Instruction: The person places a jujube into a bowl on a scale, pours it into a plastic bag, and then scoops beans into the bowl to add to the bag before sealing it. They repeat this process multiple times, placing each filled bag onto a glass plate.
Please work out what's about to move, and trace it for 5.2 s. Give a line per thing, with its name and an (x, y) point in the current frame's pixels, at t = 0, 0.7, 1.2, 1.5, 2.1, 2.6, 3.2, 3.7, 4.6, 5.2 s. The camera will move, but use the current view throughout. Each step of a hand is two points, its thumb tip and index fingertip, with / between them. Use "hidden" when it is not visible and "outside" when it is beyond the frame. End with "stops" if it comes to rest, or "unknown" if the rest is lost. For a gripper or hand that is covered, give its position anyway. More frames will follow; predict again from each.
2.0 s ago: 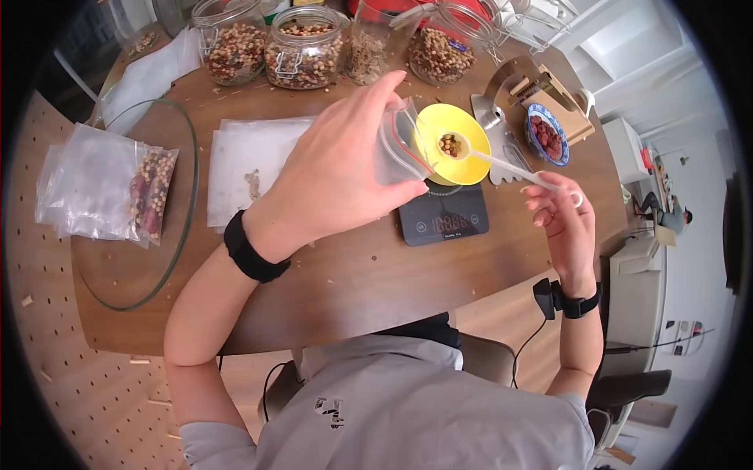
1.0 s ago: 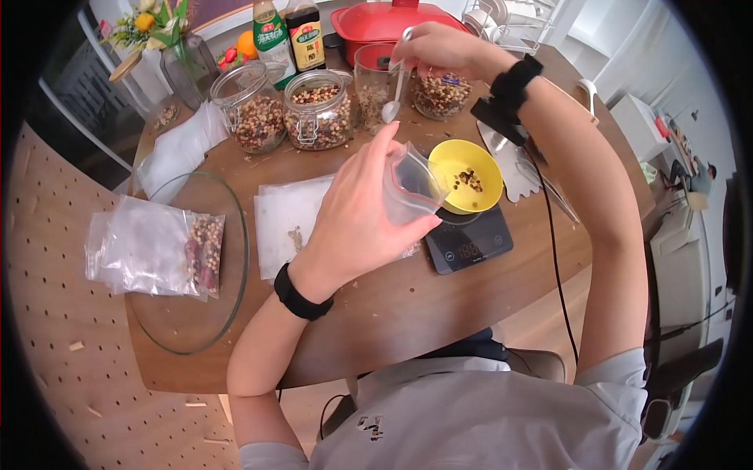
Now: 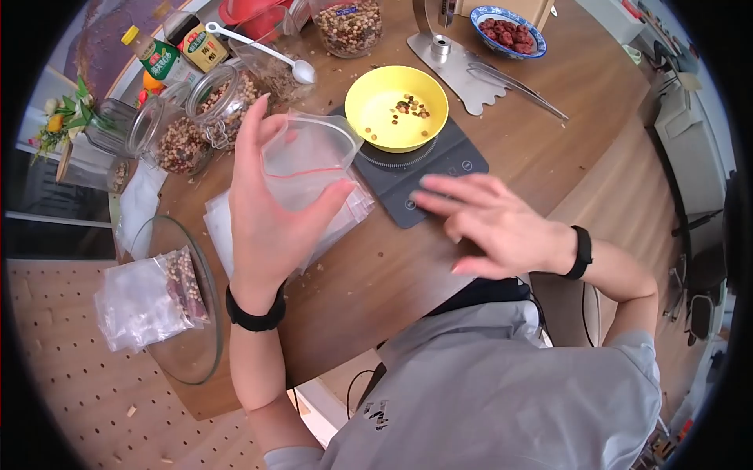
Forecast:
yellow bowl: (397, 109) (410, 101) (292, 99) (310, 98) (389, 113) (395, 110) stops
long white plastic spoon: (262, 49) (262, 49) (262, 49) (262, 49) (262, 49) (257, 52) (289, 32) (280, 42) outside (460, 64)
clear zip bag with bean mix: (308, 162) (330, 171) (294, 156) (290, 165) (317, 176) (331, 193) (323, 191) (326, 194) (329, 172) (312, 160)
left hand: (341, 186)/(264, 100) (358, 196)/(289, 104) (337, 178)/(237, 103) (335, 178)/(227, 99) (350, 186)/(251, 104) (373, 203)/(266, 105) (371, 200)/(253, 107) (372, 202)/(252, 107) (367, 200)/(267, 97) (349, 189)/(254, 93)
right hand: (457, 264)/(469, 231) (447, 142)/(461, 106) (378, 146)/(315, 129) (396, 129)/(378, 132) (431, 128)/(423, 93) (181, 50)/(184, 41) (238, 9)/(255, 4) (233, 9)/(251, 13) outside (516, 11)/(499, 19)

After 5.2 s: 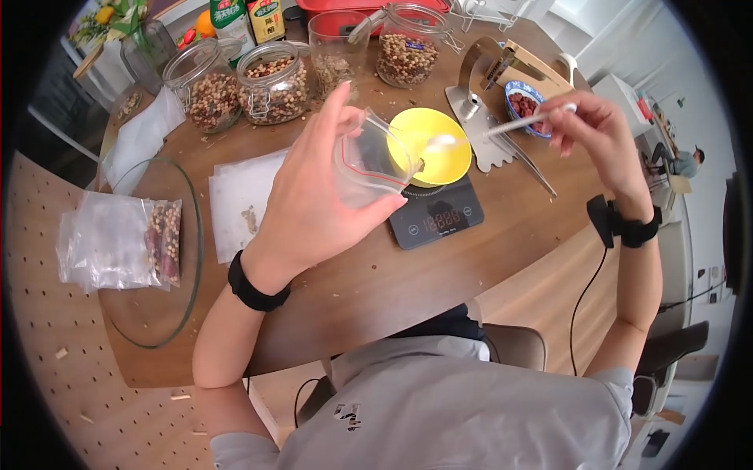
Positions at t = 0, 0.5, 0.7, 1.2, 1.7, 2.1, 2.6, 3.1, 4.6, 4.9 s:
yellow bowl: (429, 147) (429, 147) (429, 147) (429, 147) (429, 147) (429, 147) (447, 147) (382, 110) (427, 155) (427, 155)
long white plastic spoon: (500, 129) outside (446, 9) (472, 17) hidden hidden hidden hidden (445, 28) (431, 14)
clear zip bag with bean mix: (371, 162) (366, 157) (369, 158) (366, 161) (364, 160) (370, 166) (374, 172) (355, 161) (321, 132) (321, 125)
left hand: (386, 198)/(348, 84) (388, 199)/(344, 77) (388, 205)/(347, 80) (377, 194)/(339, 82) (368, 188)/(349, 81) (377, 193)/(355, 84) (384, 204)/(353, 98) (389, 186)/(325, 79) (370, 146)/(284, 37) (368, 148)/(280, 38)
right hand: (558, 106)/(542, 106) outside (451, 1)/outside (525, 191)/(532, 195) (469, 278)/(493, 251) (431, 301)/(449, 267) (463, 183)/(481, 163) (448, 168)/(454, 173) (439, 16)/(450, 9) outside/(433, 14)

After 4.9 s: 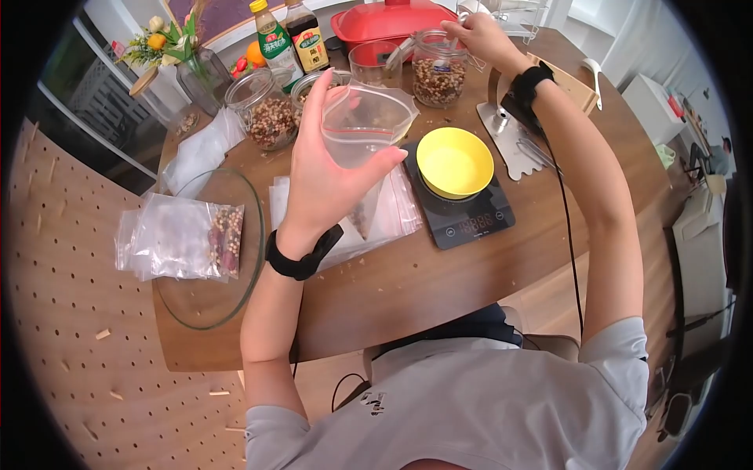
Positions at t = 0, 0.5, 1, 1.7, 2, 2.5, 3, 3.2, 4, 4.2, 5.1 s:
yellow bowl: (455, 163) (455, 163) (455, 163) (455, 163) (455, 163) (455, 163) (455, 163) (455, 163) (448, 145) (471, 172) (391, 108)
long white plastic spoon: (453, 38) (462, 47) (491, 38) (507, 175) (510, 71) (461, 47) hidden hidden hidden hidden hidden
clear zip bag with bean mix: (365, 139) (364, 136) (368, 137) (374, 144) (373, 141) (374, 141) (382, 147) (385, 149) (397, 158) (401, 158) (387, 149)
left hand: (401, 156)/(327, 73) (402, 156)/(328, 73) (404, 159)/(333, 74) (407, 161)/(341, 79) (406, 161)/(342, 79) (406, 159)/(342, 75) (412, 163)/(358, 81) (414, 166)/(360, 85) (421, 184)/(378, 99) (423, 187)/(377, 102) (424, 174)/(359, 90)
right hand: (442, 25)/(455, 38) (477, 22)/(467, 35) (539, 31)/(509, 36) (536, 184)/(523, 194) (550, 63)/(532, 85) (482, 28)/(483, 41) (503, 264)/(522, 246) (478, 278)/(495, 256) (465, 187)/(476, 155) (485, 210)/(502, 194) (463, 142)/(452, 138)

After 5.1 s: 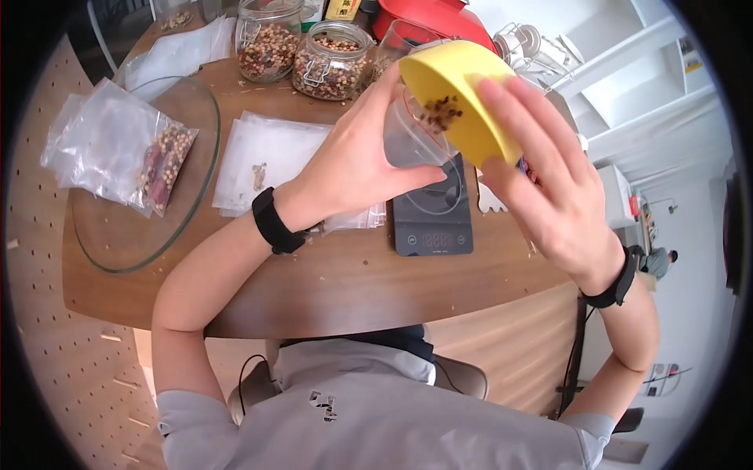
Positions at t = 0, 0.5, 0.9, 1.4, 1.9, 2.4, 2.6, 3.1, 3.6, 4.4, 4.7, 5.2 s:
yellow bowl: (461, 100) (496, 129) (442, 168) (450, 170) stops
clear zip bag with bean mix: (412, 135) (406, 113) (391, 89) (444, 41) (493, 72) (478, 153) (469, 212) (464, 257) (162, 85) (111, 118) (115, 107) (119, 95)
left hand: (435, 178)/(416, 61) (428, 156)/(393, 31) (438, 123)/outside (446, 37)/outside (444, 149)/(438, 140) (459, 157)/(462, 147) (455, 224)/(476, 209) (461, 260)/(464, 231) (100, 59)/(119, 74) (73, 95)/(68, 105) (75, 92)/(77, 100) (72, 86)/(75, 90)
right hand: (500, 168)/(506, 163) (494, 175)/(516, 170) (445, 206)/(467, 185) (400, 98)/(389, 64) (543, 66)/(511, 54) (504, 155)/(508, 126) (493, 220)/(502, 193) (531, 227)/(537, 208) (560, 156)/(559, 153) (572, 156)/(564, 152) (573, 159)/(567, 153) (567, 162)/(563, 156)

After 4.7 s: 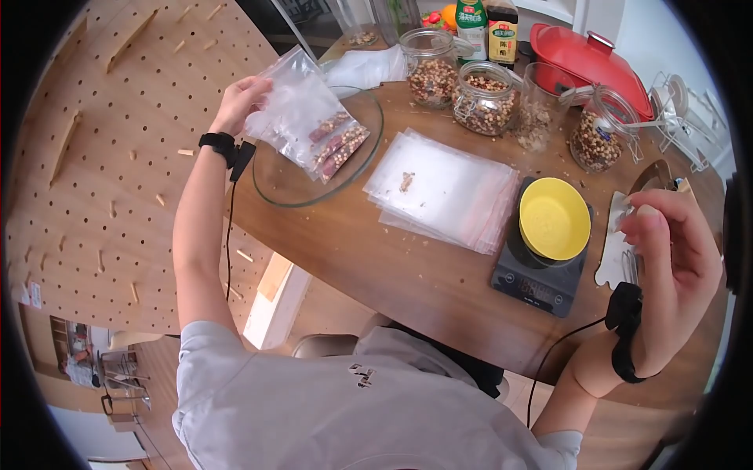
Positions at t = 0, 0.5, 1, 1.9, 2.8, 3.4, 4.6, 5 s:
clear zip bag with bean mix: (300, 100) (303, 93) (298, 111) (305, 121) stops
red jujube: hidden hidden hidden hidden hidden hidden (680, 252) (640, 231)
metal lever jujube pitter: (621, 235) (621, 235) (621, 235) (621, 235) (621, 235) (621, 235) (648, 260) (647, 253)
left hand: (268, 79)/(270, 85) (264, 75)/(267, 78) (270, 105)/(265, 94) (299, 111)/(294, 77) (357, 121)/(354, 92) (632, 178)/(667, 179) (658, 213)/(692, 229) (654, 198)/(694, 228)
right hand: (643, 209)/(638, 202) (633, 211)/(631, 205) (628, 208)/(626, 205) (615, 208)/(615, 204) (655, 252)/(653, 242) (683, 270)/(684, 259) (678, 253)/(682, 245) (635, 235)/(639, 229)

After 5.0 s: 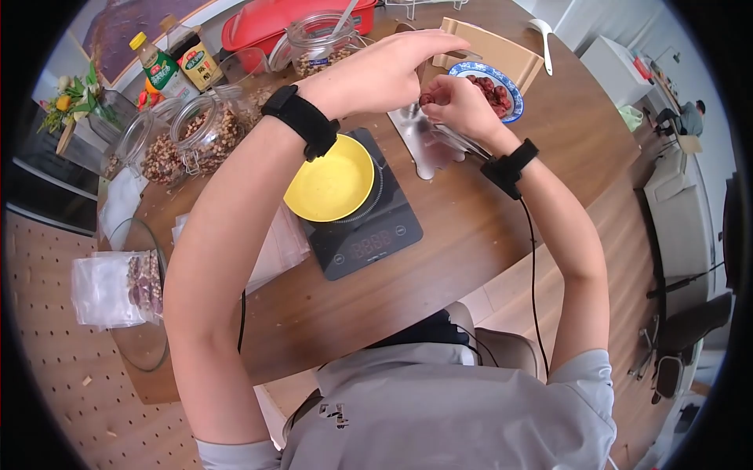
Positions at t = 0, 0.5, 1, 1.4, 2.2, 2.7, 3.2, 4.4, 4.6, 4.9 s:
yellow bowl: (331, 180) (331, 180) (331, 180) (331, 180) (331, 180) (331, 180) (331, 180) (325, 176) (295, 187) (239, 196)
clear zip bag: (280, 244) (280, 244) (280, 244) (280, 244) (231, 247) (247, 243) (228, 271) (253, 252) (256, 249) (247, 250)
red jujube: (427, 100) hidden hidden hidden (311, 194) (311, 194) (311, 194) (308, 184) (263, 185) (250, 248)
metal lever jujube pitter: (418, 123) (413, 127) (408, 97) (403, 142) (387, 106) stops
left hand: (399, 65)/(471, 45) (407, 79)/(470, 53) (418, 117)/(470, 87) (406, 79)/(455, 49) (270, 265)/(243, 180) (282, 277)/(261, 178) (271, 309)/(221, 195) (288, 269)/(245, 199) (291, 263)/(246, 196) (283, 259)/(238, 190)
right hand: (426, 107)/(427, 99) (408, 97)/(420, 88) (417, 93)/(412, 73) (413, 102)/(421, 91) (339, 175)/(346, 168) (413, 288)/(418, 264) (340, 317)/(328, 291) (351, 211)/(361, 190) (330, 227)/(329, 200) (296, 245)/(275, 240)

